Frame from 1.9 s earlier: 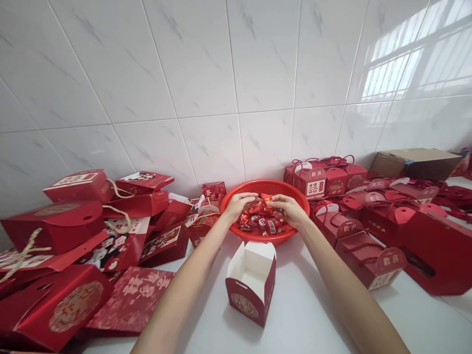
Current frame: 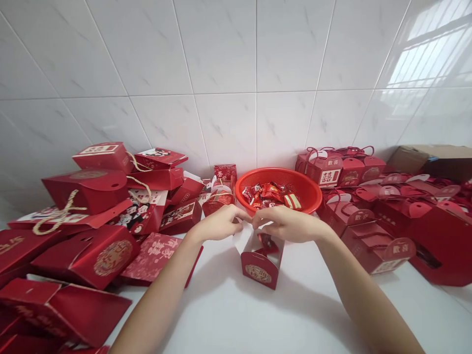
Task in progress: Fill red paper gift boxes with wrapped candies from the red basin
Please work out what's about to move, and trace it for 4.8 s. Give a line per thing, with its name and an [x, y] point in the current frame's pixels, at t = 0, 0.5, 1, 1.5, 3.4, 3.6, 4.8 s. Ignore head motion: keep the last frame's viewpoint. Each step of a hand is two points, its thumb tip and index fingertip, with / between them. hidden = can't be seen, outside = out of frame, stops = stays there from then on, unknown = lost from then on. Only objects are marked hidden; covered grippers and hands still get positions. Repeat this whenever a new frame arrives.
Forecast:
red gift box with gold emblem: [262, 258] [256, 256] [254, 263] [252, 261] [380, 185] [392, 193] [384, 215]
left hand: [239, 230]/[256, 230] [247, 232]/[252, 226] [255, 278]/[259, 247] [248, 261]/[239, 242] [246, 246]/[252, 236] [248, 247]/[253, 237] [252, 256]/[256, 246]
right hand: [267, 228]/[254, 231] [282, 246]/[275, 229] [266, 252]/[263, 225] [267, 248]/[271, 257] [379, 169]/[397, 166] [391, 180]/[407, 179] [357, 198]/[373, 204]

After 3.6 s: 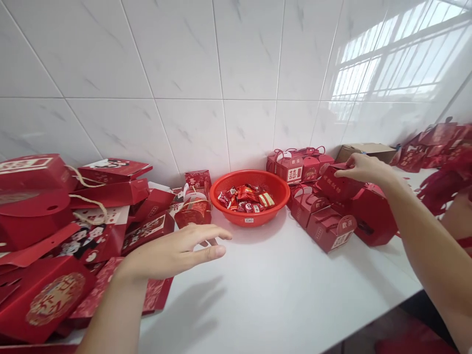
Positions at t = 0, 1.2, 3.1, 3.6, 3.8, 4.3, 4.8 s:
red gift box with gold emblem: [339, 183] [336, 201] hidden hidden hidden hidden hidden
red gift box with rope handles: [32, 218] [32, 218] hidden hidden [209, 239] [239, 255] [241, 260]
left hand: [226, 248]/[231, 239] [231, 256]/[235, 247] unknown
right hand: [337, 173]/[347, 171] [317, 190]/[328, 194] [233, 297]/[231, 301] [234, 258]/[233, 260] [249, 217]/[250, 221] [245, 245]/[245, 251] [236, 252]/[240, 250]

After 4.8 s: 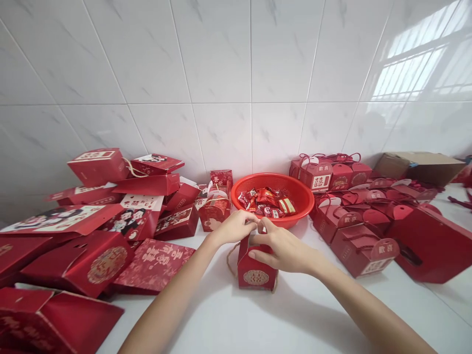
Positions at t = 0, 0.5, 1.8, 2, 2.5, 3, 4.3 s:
left hand: [258, 224]/[264, 231] [235, 265]/[252, 227] [258, 225]/[264, 212] [262, 223]/[266, 218] [275, 193]/[274, 192] [272, 190]/[274, 185] [252, 222]/[256, 218]
right hand: [252, 254]/[256, 254] [271, 270]/[264, 243] [273, 193]/[274, 193] [274, 194]/[274, 194] [270, 191]/[271, 191] [276, 195]/[274, 189] unknown

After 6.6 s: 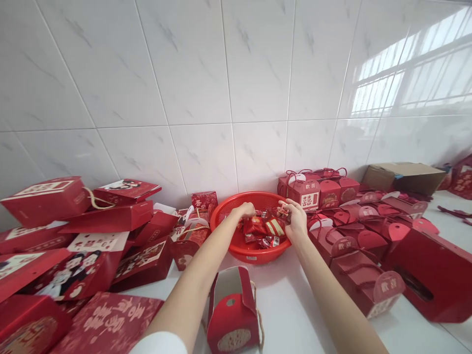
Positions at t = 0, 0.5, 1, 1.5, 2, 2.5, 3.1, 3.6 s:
handful of wrapped candies: [284, 211] [283, 214] [281, 215] [282, 214] [281, 215] [281, 215] [268, 218] [237, 287]
red and white wrapped candies: hidden hidden hidden hidden [249, 217] [252, 215] [225, 256] hidden
left hand: [260, 211]/[257, 208] [255, 213]/[253, 211] [265, 216]/[264, 213] [251, 211]/[248, 209] [254, 216]/[253, 214] [256, 215]/[255, 211] [211, 258]/[232, 243] unknown
right hand: [283, 206]/[289, 201] [281, 206]/[286, 201] [279, 208]/[283, 201] [282, 206]/[286, 201] [280, 207]/[285, 202] [278, 207]/[283, 202] [263, 210]/[265, 197] [243, 303]/[228, 309]

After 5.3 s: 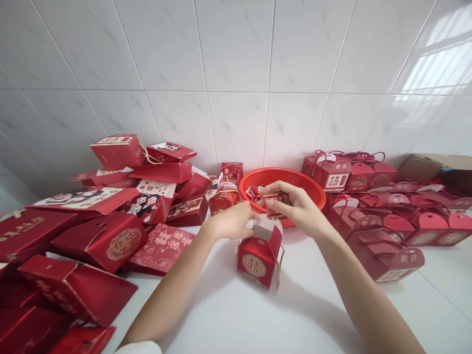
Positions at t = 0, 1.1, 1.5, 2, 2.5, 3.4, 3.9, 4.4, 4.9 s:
red gift box with rope handles: [260, 255] [256, 263] [252, 256] [255, 264] [258, 260] [256, 261] [252, 255] [250, 254] [280, 244]
handful of wrapped candies: [275, 206] [259, 226] hidden hidden hidden hidden hidden hidden hidden
left hand: [250, 233]/[254, 231] [246, 231]/[251, 232] [247, 232]/[255, 231] [256, 249]/[250, 245] [260, 260]/[264, 229] [254, 259]/[249, 241] [249, 249]/[246, 234] [249, 249]/[246, 231] [277, 215]/[281, 184]
right hand: [265, 201]/[262, 195] [257, 230]/[249, 235] [277, 244]/[269, 244] [267, 249]/[272, 248] [270, 236]/[267, 224] [278, 258]/[285, 262] [274, 247]/[277, 247] [268, 240]/[266, 233] [267, 215]/[267, 205]

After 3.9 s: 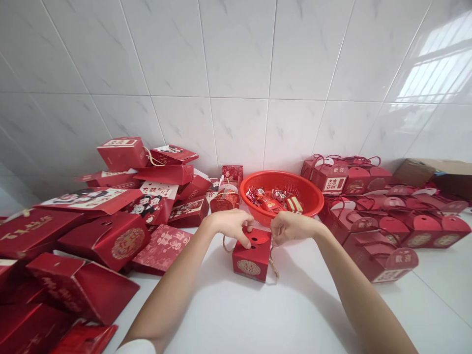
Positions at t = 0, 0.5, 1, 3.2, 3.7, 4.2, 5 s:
red gift box with rope handles: [252, 255] [250, 254] [280, 242] [422, 262] [433, 266] stops
red gift box with double-happiness label: [195, 186] [195, 186] [195, 186] [195, 186] [191, 187] [206, 168] [287, 270]
left hand: [249, 249]/[246, 235] [249, 249]/[246, 232] [277, 215]/[281, 186] [196, 174]/[196, 166] [210, 187]/[212, 177] [210, 163]/[211, 160] [269, 250]/[279, 254]
right hand: [274, 248]/[277, 247] [269, 240]/[266, 233] [267, 216]/[268, 205] [395, 213]/[406, 217] [303, 232]/[298, 229] [301, 237]/[295, 238] [296, 250]/[283, 236]

